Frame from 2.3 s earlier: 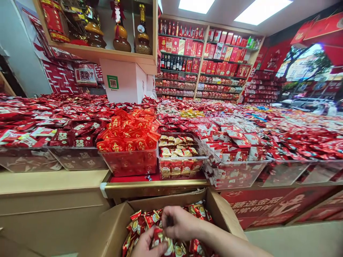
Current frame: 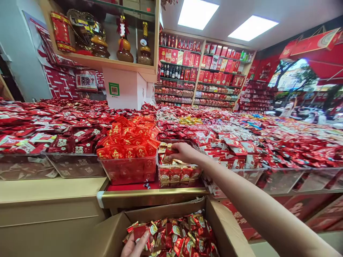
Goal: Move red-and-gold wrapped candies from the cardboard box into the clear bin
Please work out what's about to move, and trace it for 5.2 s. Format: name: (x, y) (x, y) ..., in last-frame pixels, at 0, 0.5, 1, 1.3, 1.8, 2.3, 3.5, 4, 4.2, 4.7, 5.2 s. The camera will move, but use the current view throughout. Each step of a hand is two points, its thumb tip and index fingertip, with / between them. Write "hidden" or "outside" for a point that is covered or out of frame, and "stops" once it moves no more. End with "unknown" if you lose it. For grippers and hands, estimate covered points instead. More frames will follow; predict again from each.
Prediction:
red-and-gold wrapped candy: hidden (141, 232) (141, 232) (142, 233) (142, 230) (142, 227) (176, 151) (163, 148) (163, 149) hidden hidden
red-and-gold wrapped candy: hidden hidden hidden hidden hidden hidden hidden hidden hidden (152, 228) (150, 238)
right hand: (171, 156)/(174, 154) (168, 163)/(168, 158) (168, 150)/(168, 149) (164, 153)/(166, 149) (162, 154)/(165, 155) (166, 146)/(169, 148) (175, 149)/(177, 153) (160, 153)/(165, 148) (160, 156)/(164, 149) (160, 215)/(156, 210) (157, 239)/(152, 228)

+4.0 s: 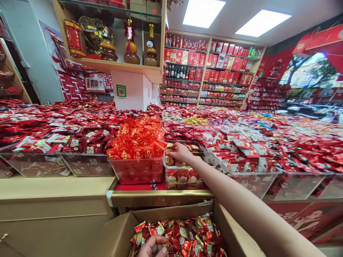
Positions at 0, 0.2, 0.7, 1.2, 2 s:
red-and-gold wrapped candy: hidden hidden (161, 230) (159, 239) (194, 152)
right hand: (168, 154)/(172, 150) (167, 157)/(171, 150) (169, 217)/(165, 212) (166, 241)/(161, 230) (193, 155)/(190, 153)

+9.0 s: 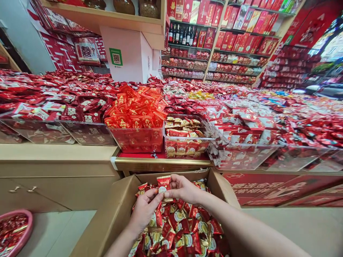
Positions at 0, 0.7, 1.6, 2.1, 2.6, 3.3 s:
red-and-gold wrapped candy: (164, 186) (158, 188) (177, 121) (174, 126) hidden hidden
left hand: (164, 194)/(167, 191) (158, 188)/(161, 186) unknown
right hand: (166, 197)/(167, 188) (166, 189)/(164, 182) (179, 118)/(181, 123) (172, 130)/(176, 132) (162, 153)/(163, 155) (153, 195)/(159, 195)

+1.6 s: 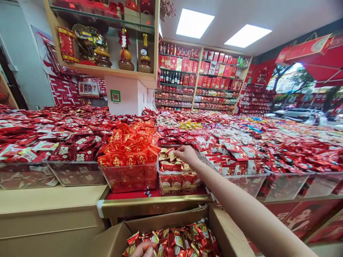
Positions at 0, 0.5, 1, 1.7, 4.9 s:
right hand: (175, 152)/(177, 156) (169, 163)/(172, 165) (160, 193)/(161, 196) (149, 253)/(156, 253) outside/(157, 248)

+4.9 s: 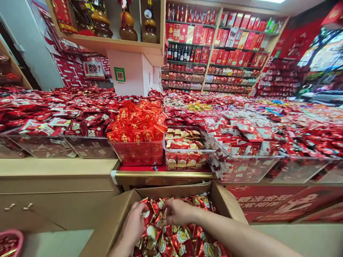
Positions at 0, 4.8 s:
right hand: (165, 227)/(161, 211) (191, 134)/(189, 133)

